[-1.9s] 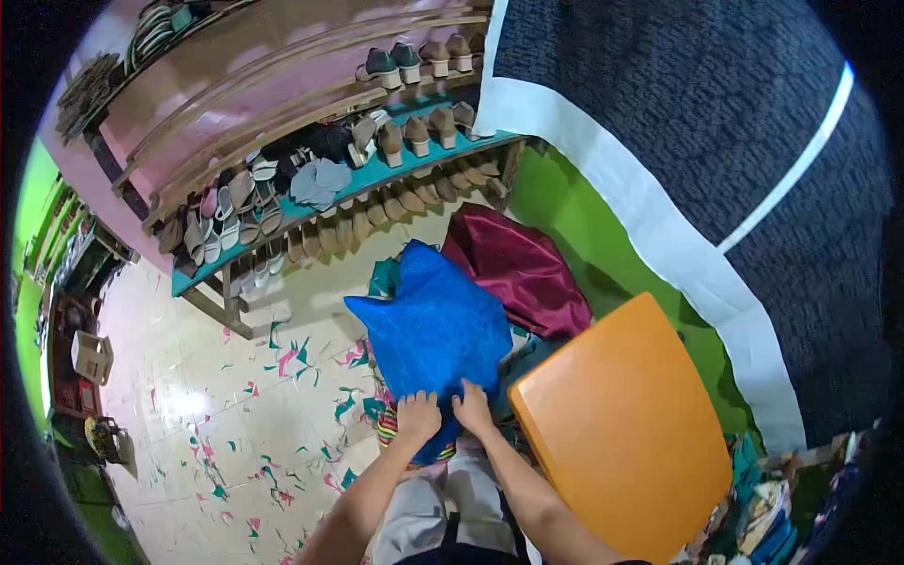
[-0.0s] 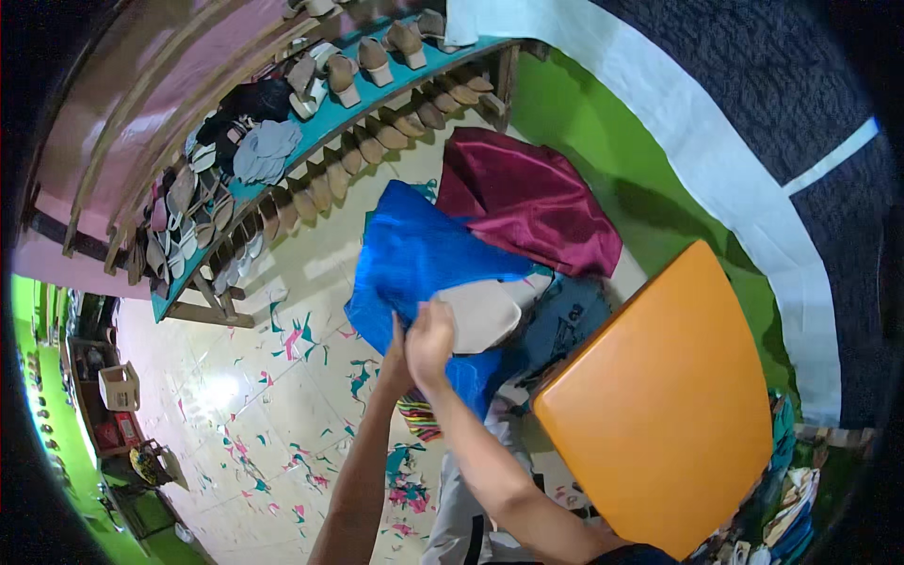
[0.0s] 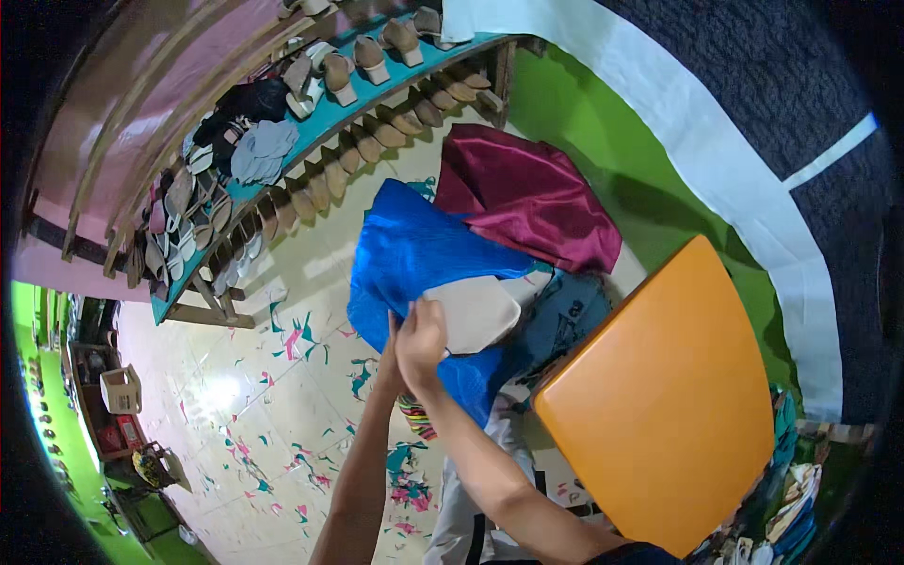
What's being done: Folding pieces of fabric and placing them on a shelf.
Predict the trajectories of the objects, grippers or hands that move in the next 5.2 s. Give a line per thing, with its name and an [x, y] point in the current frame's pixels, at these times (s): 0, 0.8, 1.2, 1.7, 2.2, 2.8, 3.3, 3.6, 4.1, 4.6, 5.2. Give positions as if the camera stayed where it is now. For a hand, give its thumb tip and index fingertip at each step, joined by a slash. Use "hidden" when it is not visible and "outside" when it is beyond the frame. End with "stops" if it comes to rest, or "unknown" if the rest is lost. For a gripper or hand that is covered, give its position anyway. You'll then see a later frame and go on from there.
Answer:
blue lace fabric: [417, 268] [421, 271] [435, 328] [424, 334] [416, 407] [458, 386] [460, 456] [400, 432] [433, 404] [409, 392] [296, 390]
left hand: [419, 341]/[416, 328] [359, 323]/[362, 313] [395, 308]/[389, 273] [442, 398]/[412, 355] [449, 436]/[380, 384] [454, 452]/[464, 446] [430, 488]/[446, 480] [328, 462]/[337, 436] [380, 441]/[370, 414] [369, 465]/[360, 442] [323, 476]/[319, 458]
right hand: [422, 306]/[426, 304] [398, 365]/[409, 323] [486, 296]/[494, 290] [446, 339]/[466, 335] [500, 385]/[530, 362] [507, 487]/[512, 477] [496, 409]/[508, 363] [386, 518]/[328, 493] [398, 519]/[385, 496] [494, 367]/[501, 343] [238, 516]/[192, 516]

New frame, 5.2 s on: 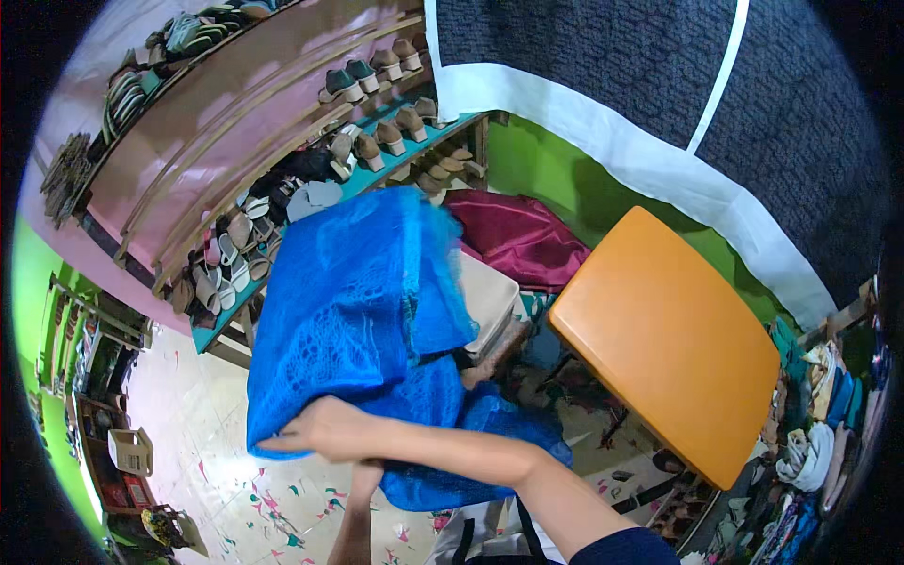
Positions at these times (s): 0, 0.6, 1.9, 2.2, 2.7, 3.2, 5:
blue lace fabric: [374, 332] [389, 512] outside outside [664, 517] [733, 447] [715, 346]
left hand: [382, 445]/[377, 431] [369, 539]/[363, 526] [456, 512]/[448, 487] [479, 494]/[464, 455] [565, 468]/[584, 396] [625, 396]/[647, 378] [715, 389]/[706, 366]
right hand: [315, 439]/[264, 437] [400, 501]/[390, 464] outside/[637, 551] outside [770, 507]/[769, 500] [831, 401]/[829, 403] [763, 417]/[766, 427]

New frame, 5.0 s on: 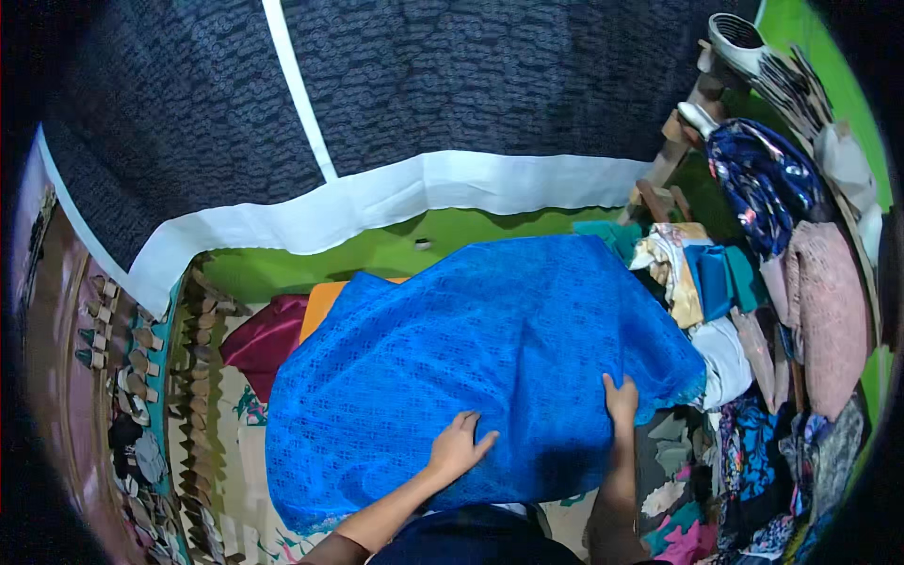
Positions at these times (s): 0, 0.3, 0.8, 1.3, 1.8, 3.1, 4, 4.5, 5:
blue lace fabric: [480, 367] [498, 365] [482, 380] [453, 401] [470, 403] [460, 421] outside outside outside
left hand: [494, 433]/[473, 409] [460, 410]/[451, 416] [463, 436]/[454, 437] [499, 471]/[489, 468] [405, 336]/[407, 323] [335, 426]/[339, 421] outside outside outside
right hand: [609, 371]/[626, 368] [641, 395]/[627, 387] [563, 320]/[546, 316] [599, 325]/[584, 326] [510, 325]/[501, 301] [639, 346]/[638, 333] [636, 528]/[656, 509] outside [588, 548]/[621, 535]

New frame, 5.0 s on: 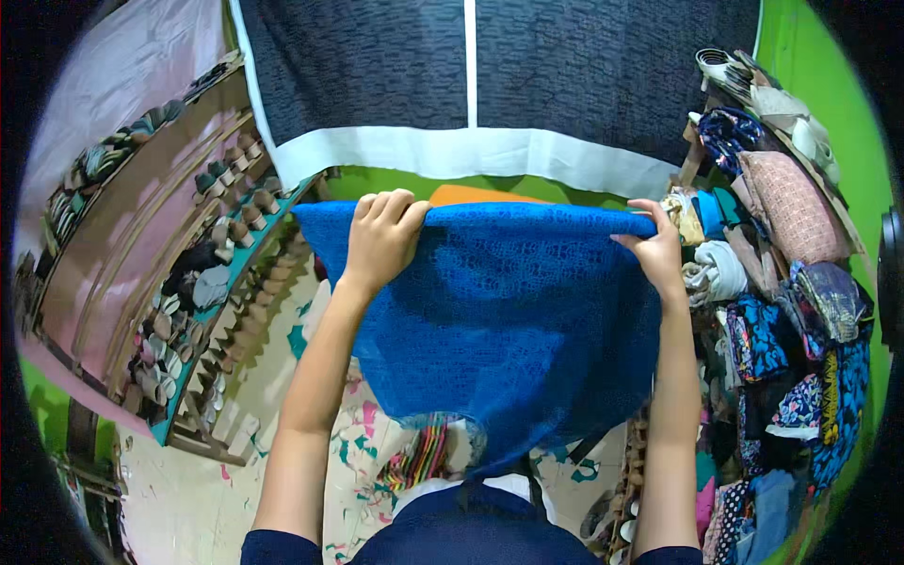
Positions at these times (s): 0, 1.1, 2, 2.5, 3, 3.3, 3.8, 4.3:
blue lace fabric: [501, 318] [563, 222] [522, 361] [527, 395] [496, 416] [475, 380] [530, 289] [573, 239]
left hand: [419, 220]/[428, 207] [590, 185]/[579, 176] [560, 345]/[569, 310] [504, 365]/[512, 319] [513, 342]/[506, 302] [503, 301]/[499, 232] [491, 252]/[503, 239] [552, 157]/[543, 145]
right hand: [615, 238]/[630, 206] [593, 177]/[596, 171] [597, 304]/[586, 301] [563, 308]/[552, 298] [559, 333]/[507, 326] [516, 341]/[512, 304] [610, 215]/[610, 202] [630, 189]/[626, 192]

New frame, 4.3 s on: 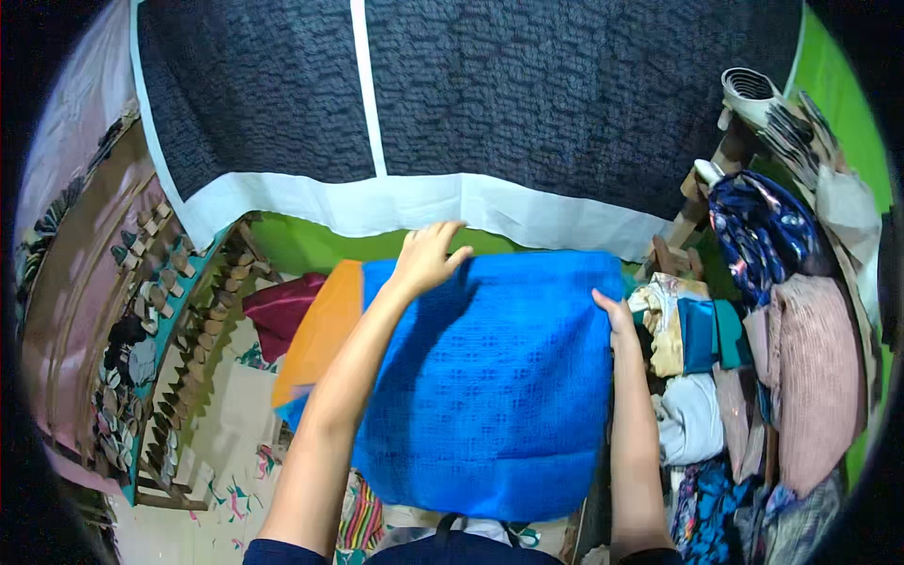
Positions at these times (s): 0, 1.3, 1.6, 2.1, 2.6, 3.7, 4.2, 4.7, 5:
blue lace fabric: [487, 381] [471, 381] [459, 382] [463, 384] [467, 385] [466, 346] [449, 382] [445, 416] [437, 419]
left hand: [463, 259]/[455, 234] [379, 318]/[353, 310] [388, 385]/[347, 377] [375, 384]/[333, 340] [415, 390]/[394, 349] [488, 373]/[484, 342] [444, 395]/[435, 368] [372, 498]/[364, 478] [404, 439]/[395, 408]
right hand: [592, 292]/[588, 288] [571, 383]/[581, 375] [570, 418]/[572, 415] [572, 430]/[573, 424] [587, 382]/[592, 375] [527, 265]/[531, 259] [517, 380]/[508, 353] [495, 480]/[489, 459] [468, 451]/[474, 431]

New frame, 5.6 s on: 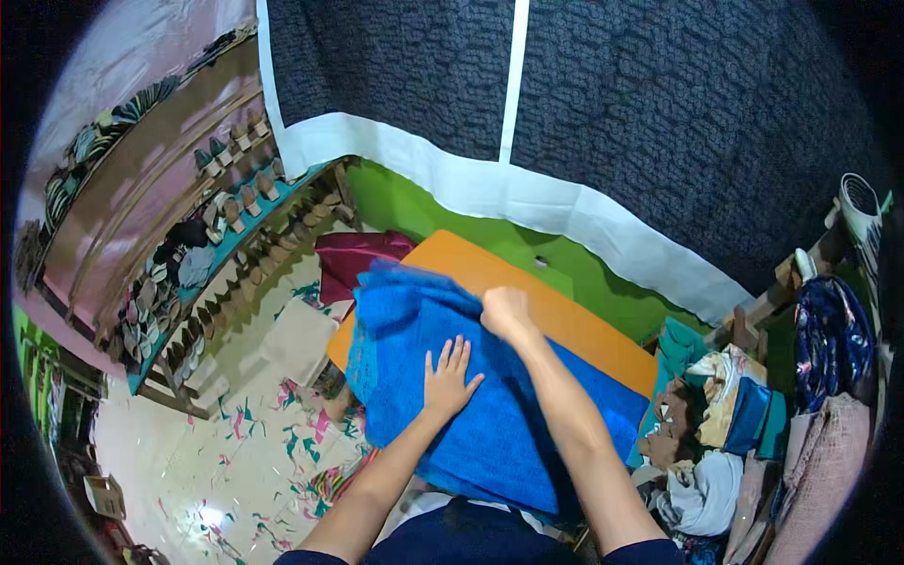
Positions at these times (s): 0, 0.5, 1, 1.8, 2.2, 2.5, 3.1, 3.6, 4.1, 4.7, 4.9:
blue lace fabric: [487, 395] [494, 372] [503, 396] [500, 402] [500, 402] [500, 402] [493, 394] [496, 377] [508, 352] [498, 359] [492, 358]
left hand: [486, 375]/[469, 341] [510, 327]/[509, 299] [468, 357]/[472, 331] [475, 411]/[480, 377] [495, 417]/[517, 392] [503, 421]/[514, 402] [511, 448]/[503, 413] [510, 404]/[520, 374] [488, 370]/[514, 350] [406, 440]/[432, 429] [401, 424]/[418, 409]
right hand: [491, 311]/[492, 309] [527, 288]/[525, 264] [468, 386]/[469, 360] [575, 422]/[584, 406] [528, 445]/[545, 421] [609, 402]/[619, 387] [585, 383]/[605, 358] [591, 369]/[614, 362] [588, 446]/[598, 424] [573, 466]/[561, 455] [562, 466]/[549, 456]

